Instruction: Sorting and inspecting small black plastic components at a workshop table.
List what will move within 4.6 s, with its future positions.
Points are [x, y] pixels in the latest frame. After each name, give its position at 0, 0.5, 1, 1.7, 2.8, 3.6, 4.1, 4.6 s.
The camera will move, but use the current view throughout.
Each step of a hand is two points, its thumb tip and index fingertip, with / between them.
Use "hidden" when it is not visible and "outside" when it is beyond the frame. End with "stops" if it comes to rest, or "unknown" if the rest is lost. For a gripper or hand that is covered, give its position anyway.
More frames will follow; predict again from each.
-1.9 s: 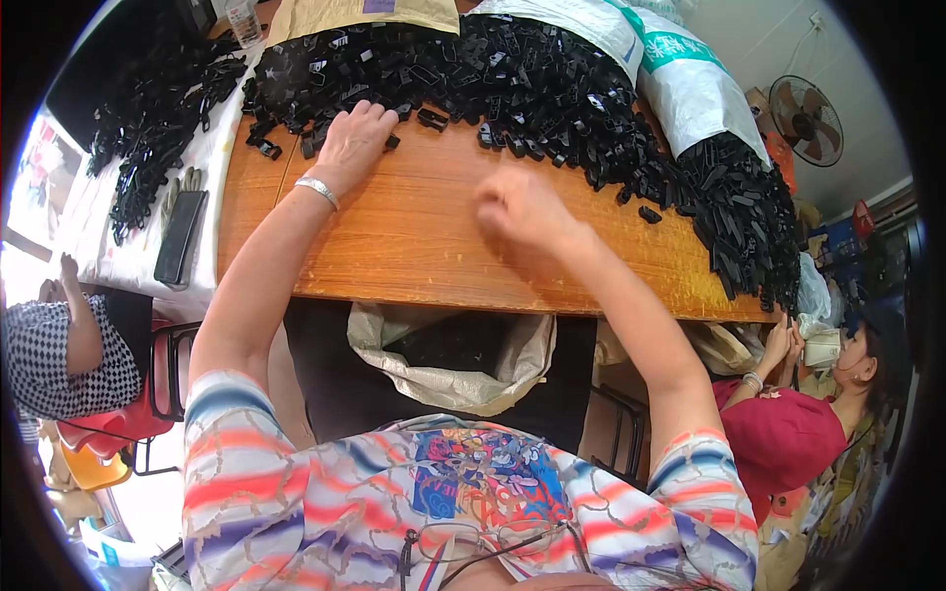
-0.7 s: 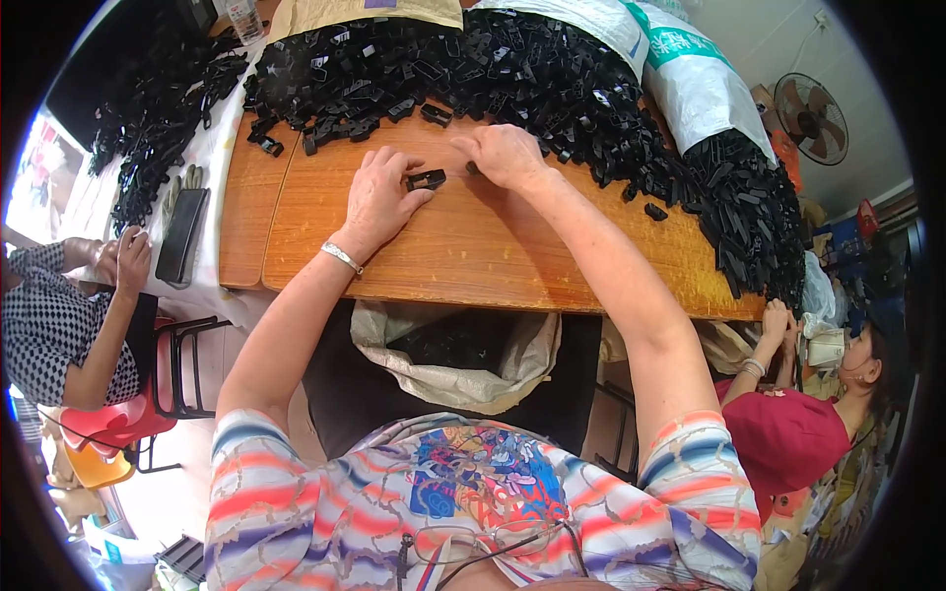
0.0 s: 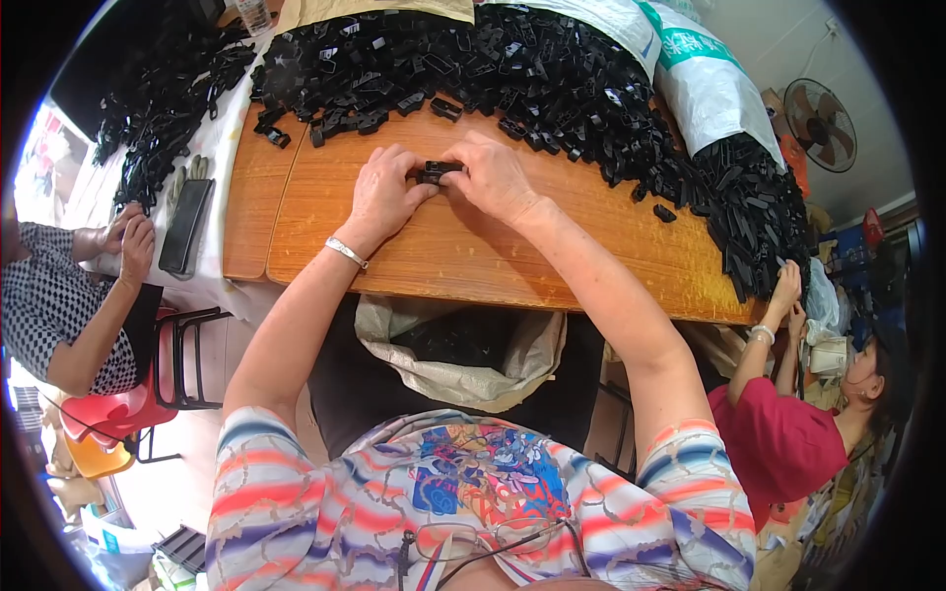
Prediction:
black plastic buckle frame: [429, 176] [434, 180] [453, 246] hidden hidden hidden hidden hidden
black plastic buckle insert: [448, 167] [445, 173] [467, 243] hidden hidden hidden hidden hidden
black plastic buckle frame: hidden hidden hidden [426, 154] [454, 185] [460, 189] hidden hidden
black plastic buckle insert: [511, 129] [511, 129] [511, 129] [510, 127] [471, 181] [472, 185] hidden hidden
black plastic buckle frame: [446, 108] [446, 108] [446, 108] [446, 108] [446, 108] [446, 108] [455, 105] [454, 136]
left hand: [429, 187]/[420, 171] [428, 169]/[421, 169] [408, 152]/[399, 139] [430, 162]/[414, 151] [444, 194]/[442, 175] [457, 180]/[442, 178] [460, 113]/[452, 107] [447, 140]/[445, 126]
right hand: [448, 175]/[448, 159] [444, 184]/[443, 165] [466, 256]/[469, 235] [512, 138]/[517, 123] [472, 190]/[468, 175] [472, 197]/[472, 180] [503, 263]/[504, 247] [520, 148]/[523, 134]

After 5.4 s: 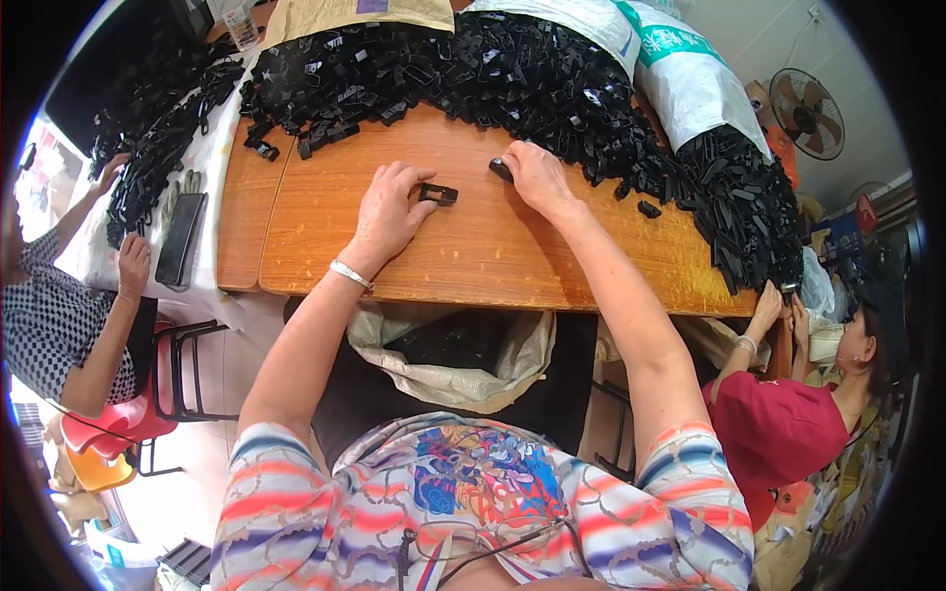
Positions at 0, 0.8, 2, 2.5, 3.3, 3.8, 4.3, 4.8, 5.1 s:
black plastic buckle insert: [501, 170] [484, 187] [456, 206] hidden hidden hidden hidden hidden hidden
black plastic buckle frame: [393, 112] [393, 112] [393, 112] [397, 110] [422, 195] [420, 196] [421, 201] [439, 336] hidden
black plastic buckle insert: hidden hidden hidden hidden [452, 179] [438, 184] [438, 194] [454, 332] hidden
black plastic buckle frame: hidden hidden hidden hidden [339, 134] [339, 134] [339, 134] [341, 129] [356, 141]
left hand: [425, 203]/[427, 173] [430, 203]/[428, 179] [437, 190]/[426, 187] [394, 121]/[386, 109] [416, 205]/[416, 180] [414, 206]/[411, 187] [422, 187]/[412, 187] [348, 137]/[336, 121] [350, 141]/[347, 135]
right hand: [502, 154]/[508, 158] [488, 184]/[492, 176] [452, 220]/[462, 207] [459, 276]/[458, 257] [449, 178]/[458, 169] [441, 191]/[443, 176] [435, 204]/[436, 187] [457, 338]/[451, 315] [464, 203]/[465, 192]

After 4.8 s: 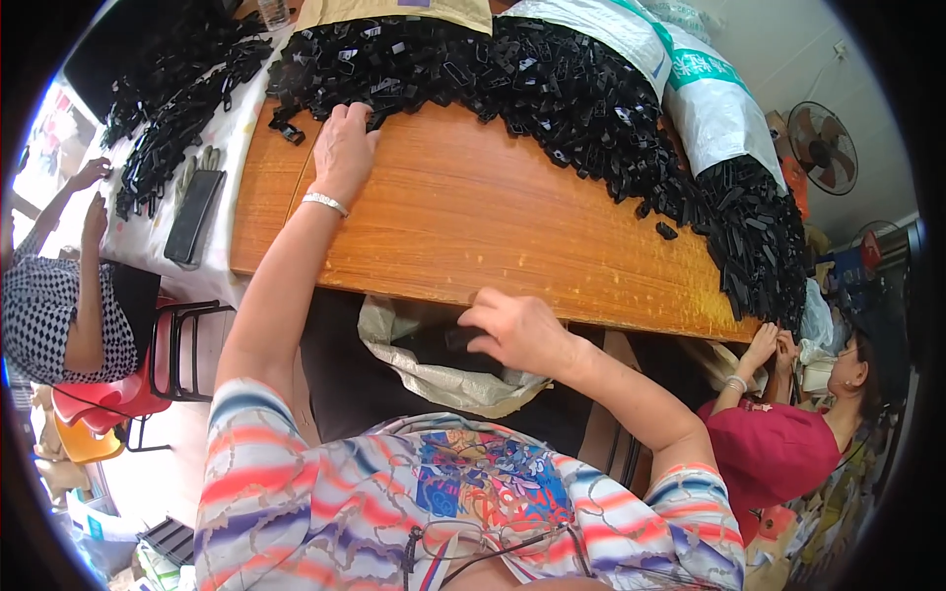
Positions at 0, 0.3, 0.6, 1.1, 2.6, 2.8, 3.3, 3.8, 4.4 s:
black plastic buckle frame: [374, 120] [389, 134] [447, 199] [449, 205] [452, 210] [445, 211] hidden hidden hidden
black plastic buckle insert: hidden hidden [513, 125] [501, 176] [462, 206] [456, 205] hidden hidden hidden
bunch of black plastic buckle parts: hidden hidden hidden hidden hidden [321, 118] [301, 126] [431, 120] [472, 146]
left hand: [378, 129]/[368, 111] [381, 133]/[377, 126] [430, 188]/[428, 181] [433, 211]/[433, 185] [441, 203]/[434, 197] [440, 202]/[428, 199] [324, 135]/[296, 107] [409, 139]/[388, 105] [419, 188]/[419, 167]
right hand: [473, 341]/[469, 318] [492, 208]/[494, 197] [514, 128]/[511, 120] [505, 181]/[505, 173] [462, 214]/[463, 203] [457, 216]/[461, 201] [469, 357]/[464, 337] [464, 318]/[463, 311] [545, 161]/[556, 154]

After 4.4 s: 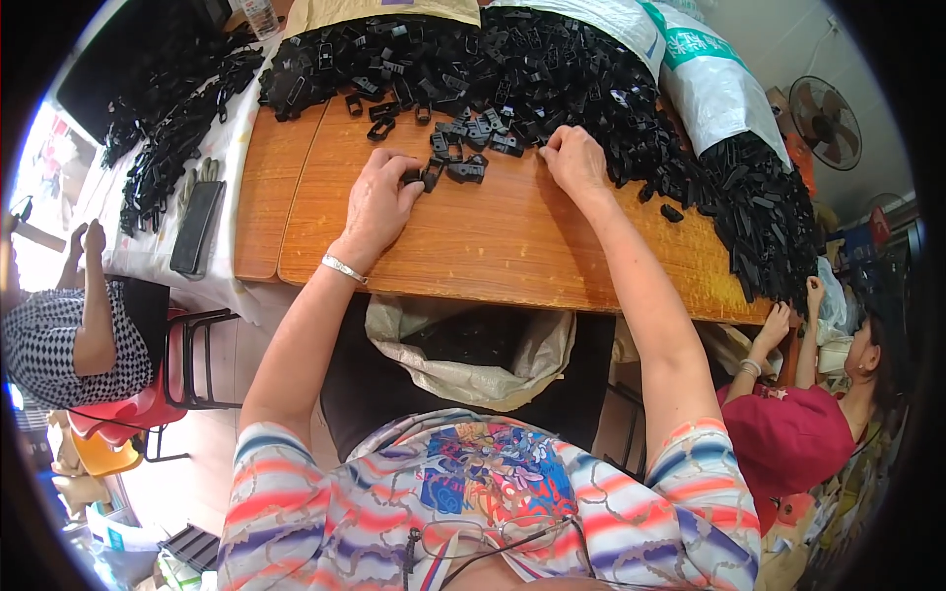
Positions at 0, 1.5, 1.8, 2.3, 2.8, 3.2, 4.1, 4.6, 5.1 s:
black plastic buckle frame: [412, 176] [437, 219] [431, 223] [431, 228] hidden hidden hidden hidden hidden
black plastic buckle insert: [544, 145] [511, 221] [453, 218] [445, 222] hidden hidden hidden hidden hidden
black plastic buckle frame: [432, 176] [432, 176] [432, 176] [432, 176] [434, 175] [435, 179] [455, 222] [446, 221] [451, 265]
black plastic buckle insert: hidden [564, 155] [564, 155] [564, 155] [564, 155] [564, 155] [530, 202] [463, 219] [468, 268]
left hand: [417, 184]/[416, 163] [426, 226]/[436, 202] [424, 231]/[419, 211] [427, 216]/[417, 214] [423, 181]/[433, 158] [427, 187]/[429, 169] [443, 231]/[443, 211] [440, 230]/[436, 211] [452, 217]/[440, 207]
right hand: [544, 149]/[555, 141] [512, 234]/[519, 216] [457, 228]/[460, 209] [443, 229]/[443, 212] [480, 331]/[477, 314] [548, 190]/[549, 178] [525, 211]/[527, 194] [461, 227]/[462, 210] [464, 280]/[466, 259]

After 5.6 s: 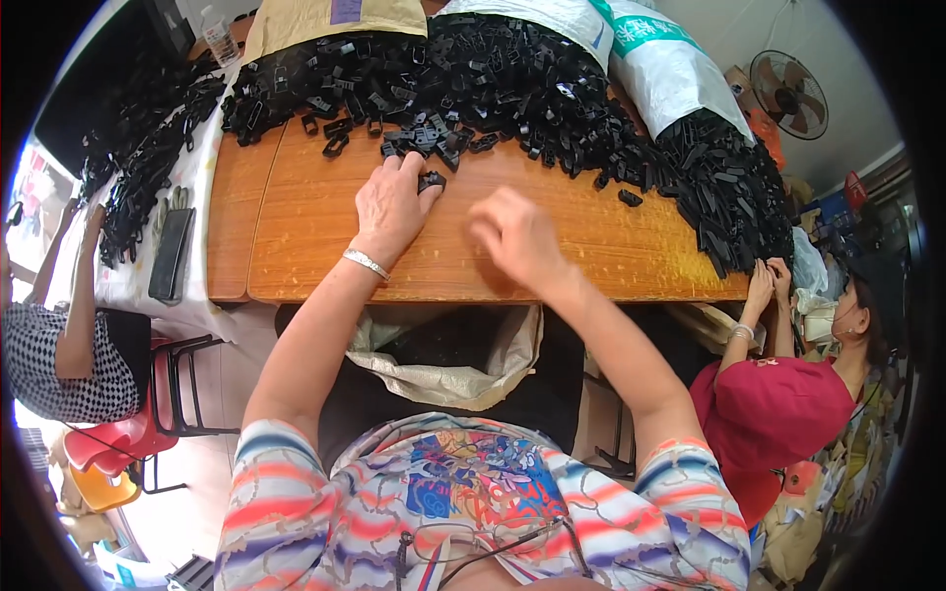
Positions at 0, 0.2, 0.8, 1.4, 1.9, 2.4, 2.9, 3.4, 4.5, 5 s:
black plastic buckle frame: [430, 182] [433, 181] [418, 186] [407, 182] [396, 192] [418, 221] [420, 223] [414, 222] hidden hidden
black plastic buckle insert: [483, 143] [483, 147] [439, 176] [436, 178] [459, 180] [465, 194] [466, 204] [430, 219] hidden hidden
black plastic buckle frame: hidden hidden hidden hidden [443, 182] [443, 180] [443, 180] [443, 180] [452, 186] [430, 220]
black plastic buckle insert: hidden hidden hidden hidden hidden hidden hidden hidden [549, 156] [498, 199]
left hand: [435, 184]/[421, 169] [433, 187]/[420, 172] [423, 191]/[417, 178] [412, 190]/[400, 177] [384, 192]/[388, 184] [396, 212]/[400, 203] [403, 229]/[407, 208] [412, 231]/[406, 215] [446, 191]/[447, 178] [423, 209]/[418, 199]
right hand: [478, 226]/[477, 216] [499, 154]/[486, 143] [434, 182]/[444, 166] [428, 187]/[438, 166] [448, 187]/[459, 169] [455, 208]/[461, 185] [464, 218]/[467, 199] [429, 229]/[429, 211] [541, 163]/[549, 149] [508, 185]/[514, 181]

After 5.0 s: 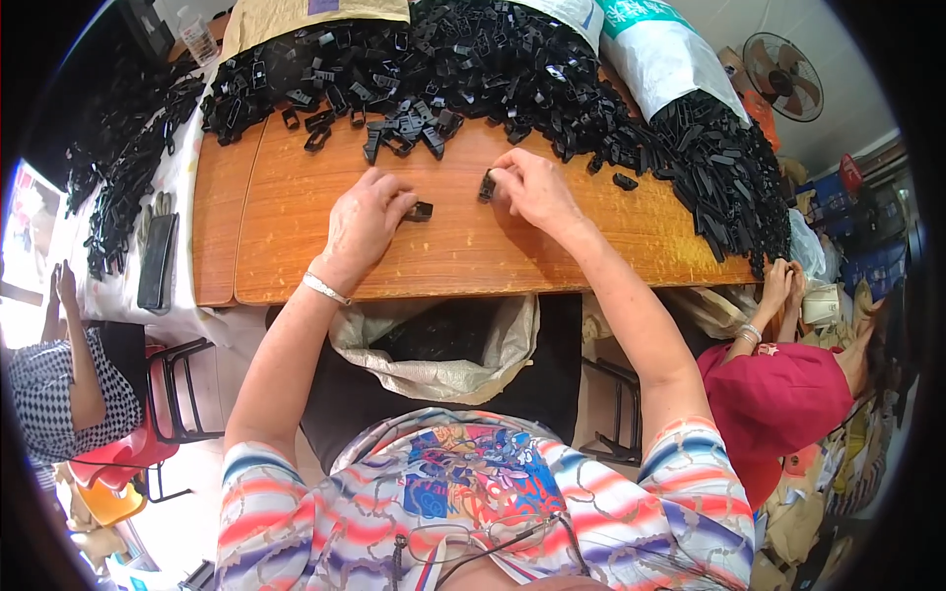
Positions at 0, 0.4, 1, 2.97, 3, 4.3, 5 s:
black plastic buckle insert: [488, 186] [488, 188] [427, 206] hidden hidden hidden hidden
black plastic buckle frame: [372, 145] [372, 145] [372, 145] [415, 202] [412, 201] [409, 206] hidden
black plastic buckle insert: hidden hidden hidden [484, 202] [482, 202] [423, 200] hidden
left hand: [410, 200]/[405, 189] [406, 219]/[401, 196] [408, 217]/[400, 205] [403, 215]/[397, 193] [400, 214]/[394, 193] [406, 201]/[395, 199] [398, 167]/[397, 160]
right hand: [498, 171]/[504, 167] [494, 189]/[488, 176] [427, 216]/[426, 202] [497, 190]/[495, 171] [496, 192]/[489, 175] [420, 214]/[425, 194] [491, 203]/[496, 194]

